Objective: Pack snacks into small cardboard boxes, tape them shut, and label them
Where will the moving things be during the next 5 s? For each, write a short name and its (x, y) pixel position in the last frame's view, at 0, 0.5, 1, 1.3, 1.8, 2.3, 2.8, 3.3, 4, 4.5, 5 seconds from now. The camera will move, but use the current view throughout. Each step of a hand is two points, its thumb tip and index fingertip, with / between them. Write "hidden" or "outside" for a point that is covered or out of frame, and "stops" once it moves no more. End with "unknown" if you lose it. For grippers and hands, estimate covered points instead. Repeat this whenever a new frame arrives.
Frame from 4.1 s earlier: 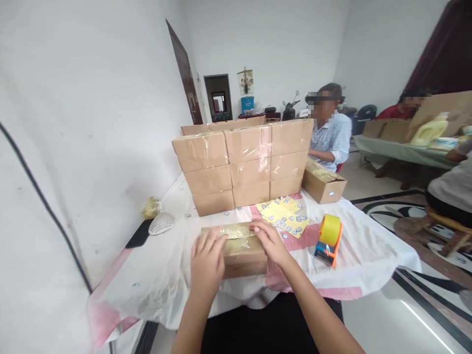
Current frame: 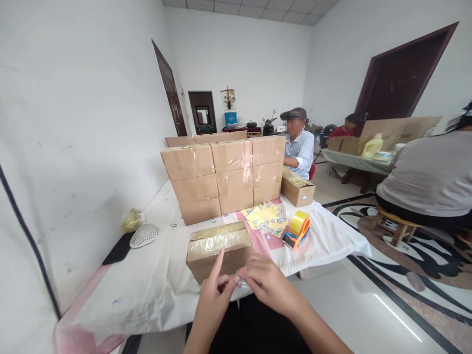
taped small cardboard box: (219, 252) (221, 251) (219, 255) (218, 255) (215, 260) (210, 266) (214, 264) (217, 258) (219, 258) (215, 257) (214, 257)
left hand: (236, 273)/(221, 249) (230, 262)/(216, 241) (231, 258)/(225, 245) (232, 259)/(224, 246) (233, 257)/(224, 247) (233, 257)/(223, 247) (234, 259)/(225, 249) (233, 260)/(226, 247) (233, 261)/(227, 248) (233, 257)/(226, 246) (235, 256)/(225, 245)
right hand: (244, 272)/(237, 280) (223, 226)/(218, 227) (234, 223)/(233, 203) (276, 203)/(273, 201) (284, 220)/(280, 219) (286, 225)/(285, 224) (284, 225)/(284, 226) (280, 208)/(279, 206) (280, 204)/(281, 207) (270, 194)/(271, 196) (278, 209)/(278, 207)

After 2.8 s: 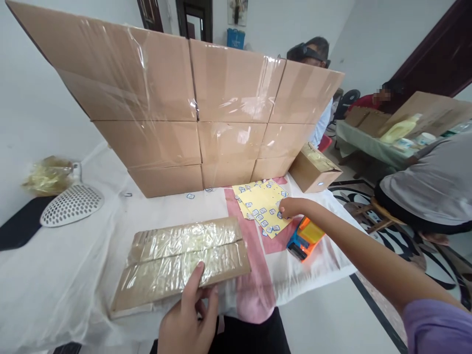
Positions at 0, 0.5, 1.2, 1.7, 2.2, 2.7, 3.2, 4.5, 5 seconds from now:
taped small cardboard box: (182, 265) (188, 256) (191, 255) (184, 255) (184, 257) (186, 257) (186, 255) (163, 243) (169, 241)
small blue and white label sticker: hidden hidden hidden hidden hidden hidden (282, 168) (243, 234) (243, 230)
left hand: (212, 290)/(198, 265) (210, 289)/(201, 262) (210, 291)/(202, 264) (211, 287)/(200, 262) (214, 287)/(200, 260) (215, 289)/(201, 263) (213, 290)/(201, 265) (195, 272)/(182, 266) (202, 265)/(191, 263)
right hand: (287, 218)/(287, 219) (287, 193)/(284, 190) (286, 188)/(287, 191) (288, 180)/(286, 181) (282, 193)/(282, 190) (280, 189)/(283, 189) (283, 171)/(277, 167) (247, 241)/(240, 233) (240, 231)/(240, 233)

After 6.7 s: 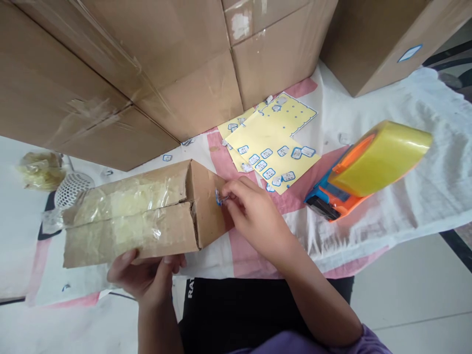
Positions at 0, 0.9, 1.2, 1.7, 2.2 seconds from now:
small blue and white label sticker: (220, 198) (220, 199) (219, 197) (212, 192) hidden
left hand: (174, 253)/(133, 261) (170, 252)/(136, 255) (172, 252)/(135, 249) (182, 251)/(140, 250) (179, 246)/(135, 237)
right hand: (233, 199)/(221, 202) (228, 195)/(220, 200) (223, 193)/(217, 197) (223, 201)/(210, 190) (218, 209)/(210, 182)

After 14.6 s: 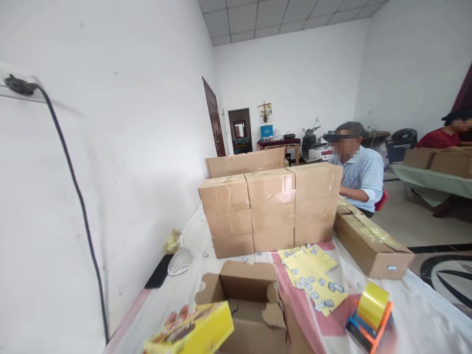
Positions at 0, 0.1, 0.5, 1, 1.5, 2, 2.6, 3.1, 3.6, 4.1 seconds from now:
small cardboard box with notched flaps: (243, 310) (243, 309) (243, 311) (242, 319) (245, 318) (241, 323) (242, 318) (246, 321) (248, 321) (250, 320)
yellow snack box: hidden (182, 328) (202, 312) (251, 319) (262, 327) (260, 344) (259, 329) (262, 335) stops
right hand: (269, 318)/(273, 296) (267, 329)/(271, 294) (267, 342)/(276, 291) (268, 345)/(276, 292) (270, 350)/(277, 293) outside/(274, 293) (275, 346)/(276, 291) (283, 348)/(278, 295) (280, 345)/(277, 289) (278, 346)/(277, 290)

